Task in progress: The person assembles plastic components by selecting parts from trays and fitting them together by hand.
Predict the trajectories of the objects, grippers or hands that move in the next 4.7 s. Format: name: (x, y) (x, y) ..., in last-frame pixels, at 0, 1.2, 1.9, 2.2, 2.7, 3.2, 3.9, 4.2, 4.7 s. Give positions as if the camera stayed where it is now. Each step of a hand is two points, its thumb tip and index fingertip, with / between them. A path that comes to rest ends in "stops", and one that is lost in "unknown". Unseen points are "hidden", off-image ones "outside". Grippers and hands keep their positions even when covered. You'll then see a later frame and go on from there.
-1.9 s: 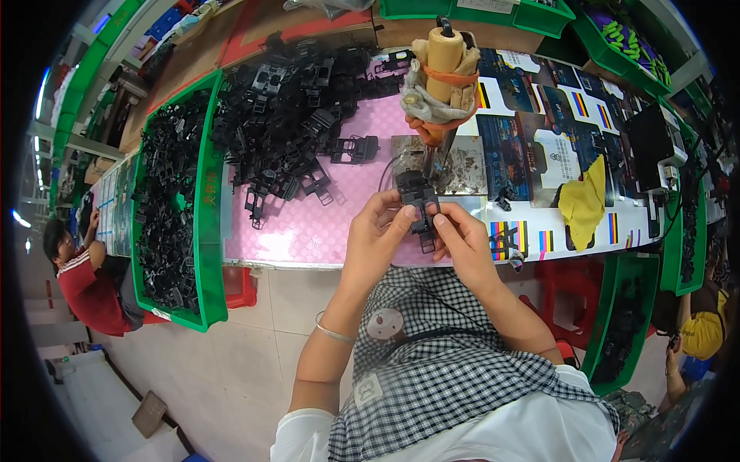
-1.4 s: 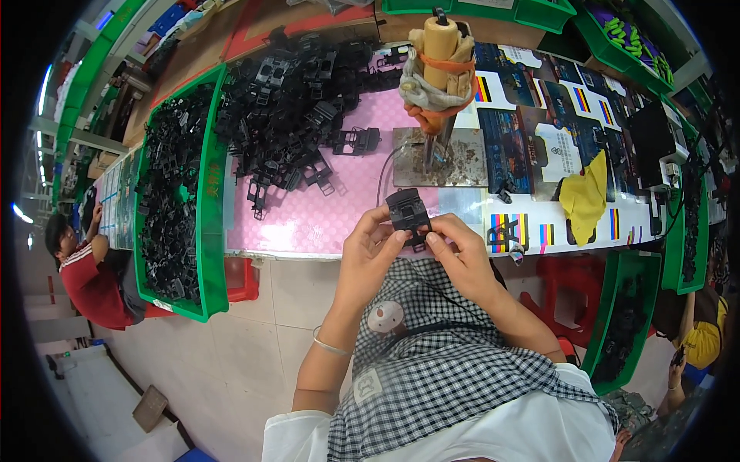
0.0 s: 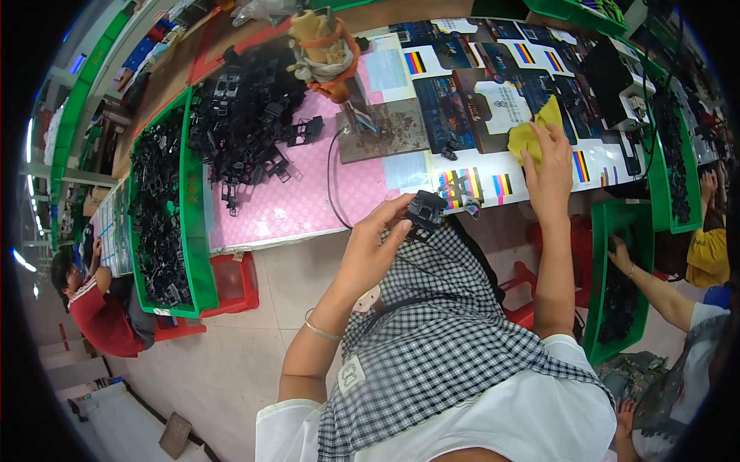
black plastic toy car body: (424, 213) (433, 217) (218, 138) hidden hidden hidden (491, 183) (641, 250) (659, 249)
left hand: (409, 225)/(412, 198) (414, 209)/(421, 198) (221, 149)/(199, 135) (190, 216)/(183, 201) (169, 163)/(168, 153) (142, 175)/(142, 174) (471, 190)/(477, 187) (493, 234)/(502, 230) (468, 239)/(448, 229)
right hand: (533, 149)/(536, 132) (565, 142)/(568, 123) (545, 163)/(545, 179) (553, 129)/(545, 127) (552, 109)/(528, 118) (524, 119)/(509, 134) (487, 205)/(488, 186) (632, 249)/(626, 247) (654, 246)/(650, 243)

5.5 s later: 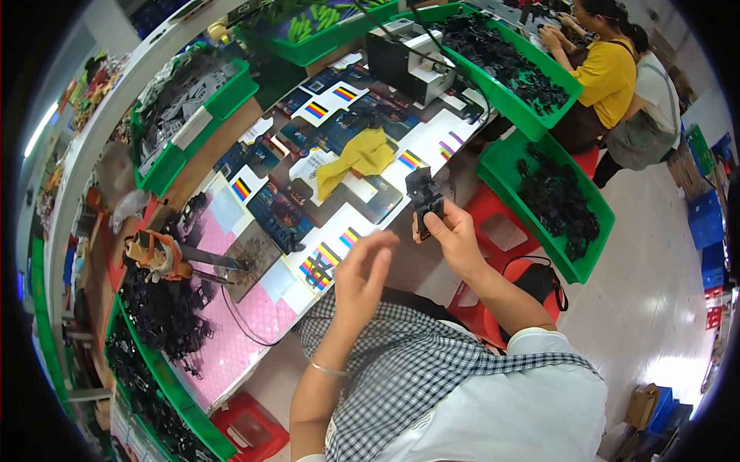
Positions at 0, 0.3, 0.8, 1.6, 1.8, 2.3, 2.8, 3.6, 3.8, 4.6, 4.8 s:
black plastic toy car body: (424, 199) (431, 160) (535, 81) (535, 83) (546, 85) (546, 82) (405, 174) (297, 291) (295, 289) (272, 303) (269, 302)
yellow cloth: (358, 158) (358, 158) (358, 158) (358, 158) (358, 158) (373, 167) (364, 163) stops
left hand: (390, 253)/(392, 239) (383, 228)/(375, 209) (395, 246)/(400, 233) (380, 234)/(387, 216) (382, 221)/(380, 200) (352, 186)/(350, 175) (353, 216)/(349, 195) (291, 305)/(286, 300) (289, 303)/(285, 298) (256, 303)/(262, 296) (252, 302)/(261, 294)
right hand: (431, 212)/(422, 214) (444, 168)/(437, 173) (540, 76)/(532, 78) (540, 80)/(532, 79) (546, 82)/(538, 81) (552, 81)/(542, 79) (414, 177)/(406, 179) (312, 290)/(296, 284) (308, 287)/(296, 288) (279, 308)/(272, 286) (274, 306)/(269, 289)

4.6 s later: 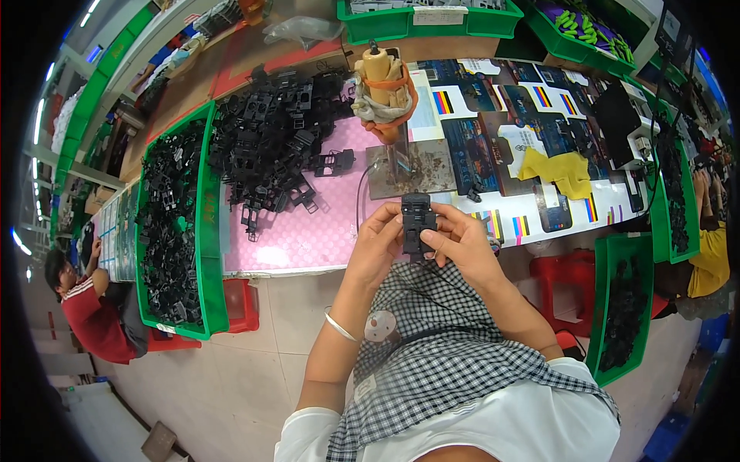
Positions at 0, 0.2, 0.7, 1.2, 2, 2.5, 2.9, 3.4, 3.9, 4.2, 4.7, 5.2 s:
black plastic toy car body: (417, 224) (416, 222) (412, 215) (405, 214) (404, 207) stops
left hand: (401, 213)/(410, 211) (398, 209)/(410, 208) (391, 200)/(404, 200) (392, 195)/(402, 200) stops
right hand: (426, 235)/(425, 208) (424, 231)/(422, 209) (421, 214)/(418, 200) (419, 214)/(416, 204) (415, 210)/(413, 200) stops

